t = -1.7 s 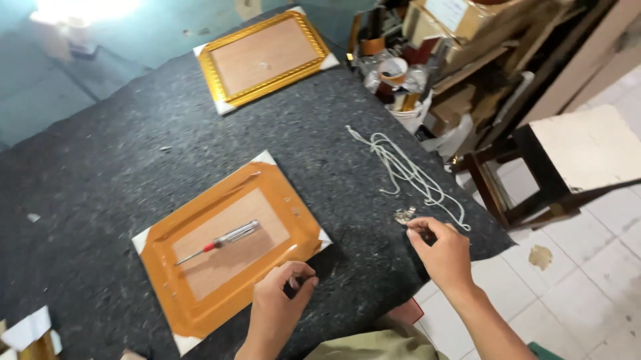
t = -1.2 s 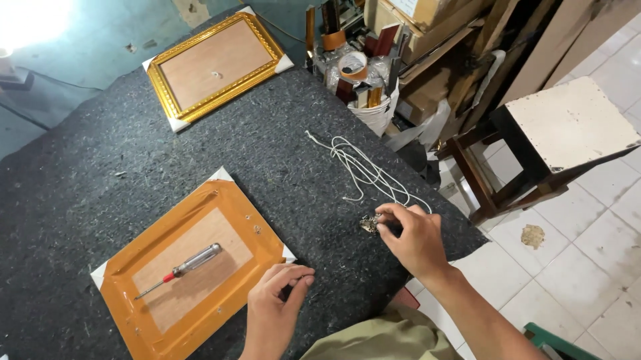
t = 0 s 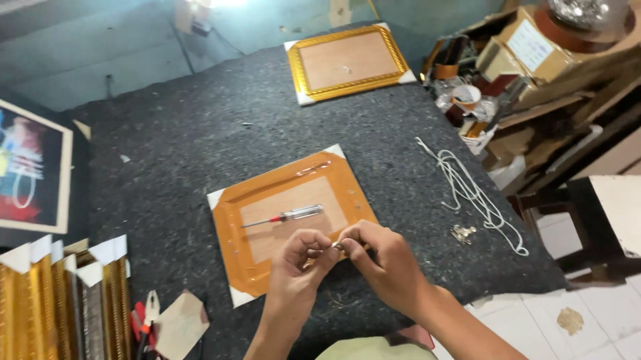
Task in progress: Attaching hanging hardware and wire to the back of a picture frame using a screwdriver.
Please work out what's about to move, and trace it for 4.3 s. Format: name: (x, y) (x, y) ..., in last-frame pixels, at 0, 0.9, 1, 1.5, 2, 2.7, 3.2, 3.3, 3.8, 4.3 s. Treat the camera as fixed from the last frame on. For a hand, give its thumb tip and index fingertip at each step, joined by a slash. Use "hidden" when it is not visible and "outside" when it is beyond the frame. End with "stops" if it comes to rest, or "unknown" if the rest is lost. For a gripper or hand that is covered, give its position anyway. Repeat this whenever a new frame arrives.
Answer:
small metal ring hanger: (338, 245) (268, 259) (274, 255) (262, 259) (263, 263) (260, 246) (274, 242) (275, 242) (264, 254) (261, 262)
left hand: (334, 247)/(330, 247) (259, 264)/(265, 265) (262, 261)/(267, 268) (254, 259)/(255, 268) (251, 265)/(256, 267) (261, 252)/(257, 249) (263, 249)/(270, 254) (264, 248)/(271, 254) (255, 255)/(250, 274) (254, 260)/(258, 272)
right hand: (345, 240)/(348, 255) (276, 257)/(279, 263) (280, 254)/(283, 260) (261, 252)/(270, 261) (264, 246)/(282, 267) (265, 233)/(276, 246) (281, 227)/(292, 249) (281, 227)/(292, 247) (264, 264)/(260, 237) (251, 270)/(252, 260)

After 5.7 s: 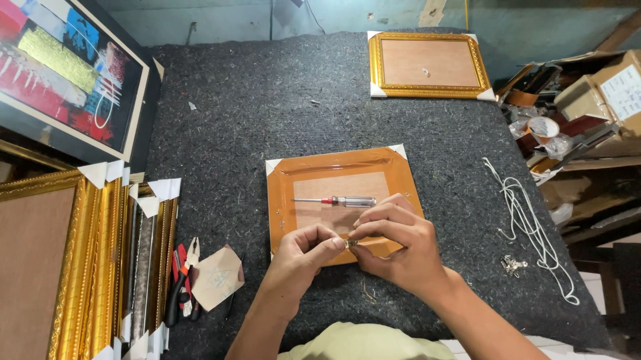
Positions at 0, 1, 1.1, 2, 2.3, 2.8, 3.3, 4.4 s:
clear-handled screwdriver with red collar: (337, 201) (337, 201) (337, 201) (337, 201) (337, 201) (337, 201) (343, 203) (337, 284)
small metal ring hanger: (352, 243) (411, 241) (429, 240) (530, 254) hidden hidden hidden hidden
left hand: (343, 238)/(339, 247) (407, 232)/(400, 249) (422, 236)/(416, 248) (524, 253)/(522, 252) (523, 263)/(519, 260) (430, 236)/(422, 256) (337, 212)/(350, 201) (290, 258)/(271, 236)
right hand: (348, 241)/(353, 237) (515, 228)/(520, 233) (537, 235)/(541, 241) (538, 267)/(538, 261) (546, 268)/(545, 259) (533, 257)/(530, 253) (432, 250)/(428, 246) (431, 241)/(437, 230)

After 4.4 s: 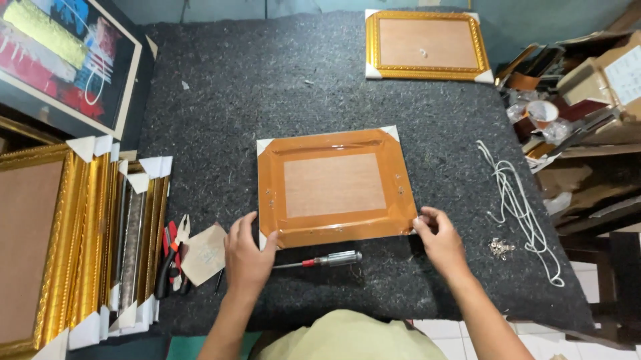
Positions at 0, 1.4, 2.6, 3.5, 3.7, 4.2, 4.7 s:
gold picture frame with taped back: (335, 186) (332, 115) (437, 23) (442, 34) (442, 31) (447, 18) (447, 17)
left hand: (273, 234)/(255, 213) (282, 142)/(251, 130) (391, 39)/(381, 41) (398, 59)/(376, 45) (399, 52)/(380, 38) (410, 39)/(378, 24) (387, 104)/(371, 84)
right hand: (415, 222)/(422, 212) (407, 142)/(409, 131) (494, 34)/(486, 45) (500, 51)/(505, 46) (498, 46)/(502, 44) (497, 38)/(511, 28) (420, 90)/(437, 76)

